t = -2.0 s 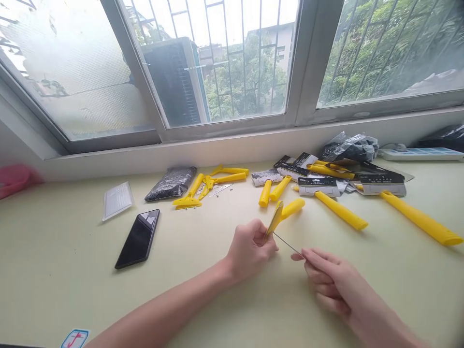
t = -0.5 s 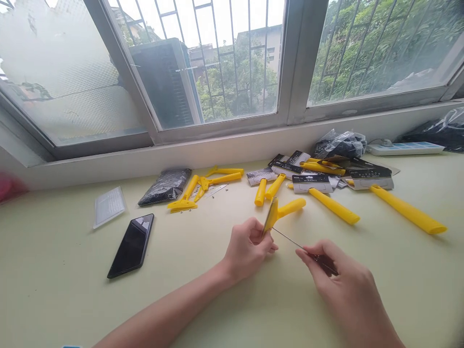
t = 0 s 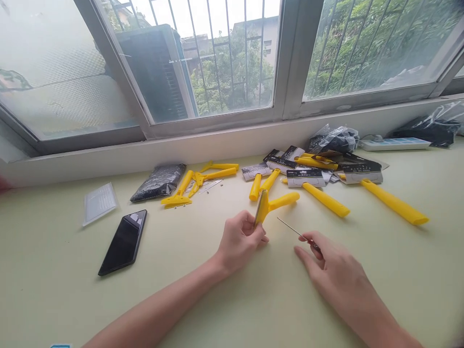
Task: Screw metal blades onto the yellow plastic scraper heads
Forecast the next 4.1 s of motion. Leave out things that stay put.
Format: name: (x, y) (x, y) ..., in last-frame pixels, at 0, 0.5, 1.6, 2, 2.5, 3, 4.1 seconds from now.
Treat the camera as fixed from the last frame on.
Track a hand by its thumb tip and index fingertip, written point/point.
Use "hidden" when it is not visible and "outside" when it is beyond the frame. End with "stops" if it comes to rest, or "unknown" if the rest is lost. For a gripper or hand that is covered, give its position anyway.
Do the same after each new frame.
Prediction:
yellow scraper with metal blade: (270, 206) (268, 204) (276, 210) (277, 210) (278, 212) (281, 214) (286, 219)
small screwdriver: (303, 237) (332, 226) (323, 252) (326, 260) (298, 235) (272, 224) (275, 229)
left hand: (265, 225)/(257, 230) (264, 222)/(255, 228) (263, 220)/(265, 223) (263, 221)/(265, 224) (264, 222)/(267, 226) (265, 223)/(269, 229) (263, 228)/(273, 233)
right hand: (296, 247)/(302, 246) (331, 233)/(327, 234) (319, 254)/(326, 262) (317, 260)/(318, 256) (284, 241)/(288, 243) (265, 225)/(267, 227) (270, 231)/(271, 231)

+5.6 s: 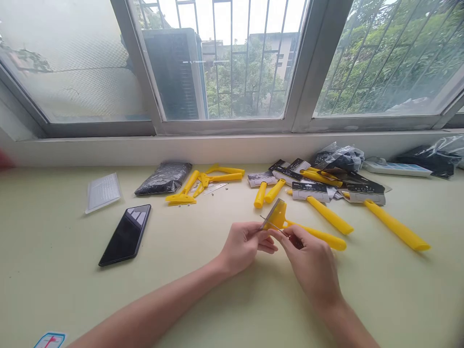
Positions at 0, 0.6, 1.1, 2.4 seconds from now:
yellow scraper with metal blade: (291, 224) (289, 226) (292, 228) (297, 235)
small screwdriver: (284, 232) (286, 237) (293, 224) (295, 230)
left hand: (274, 232)/(279, 234) (274, 232)/(277, 237) (274, 234)/(281, 237) (278, 241)/(282, 247)
right hand: (274, 231)/(287, 246) (278, 237)/(284, 237) (272, 232)/(293, 233) (277, 239)/(284, 234)

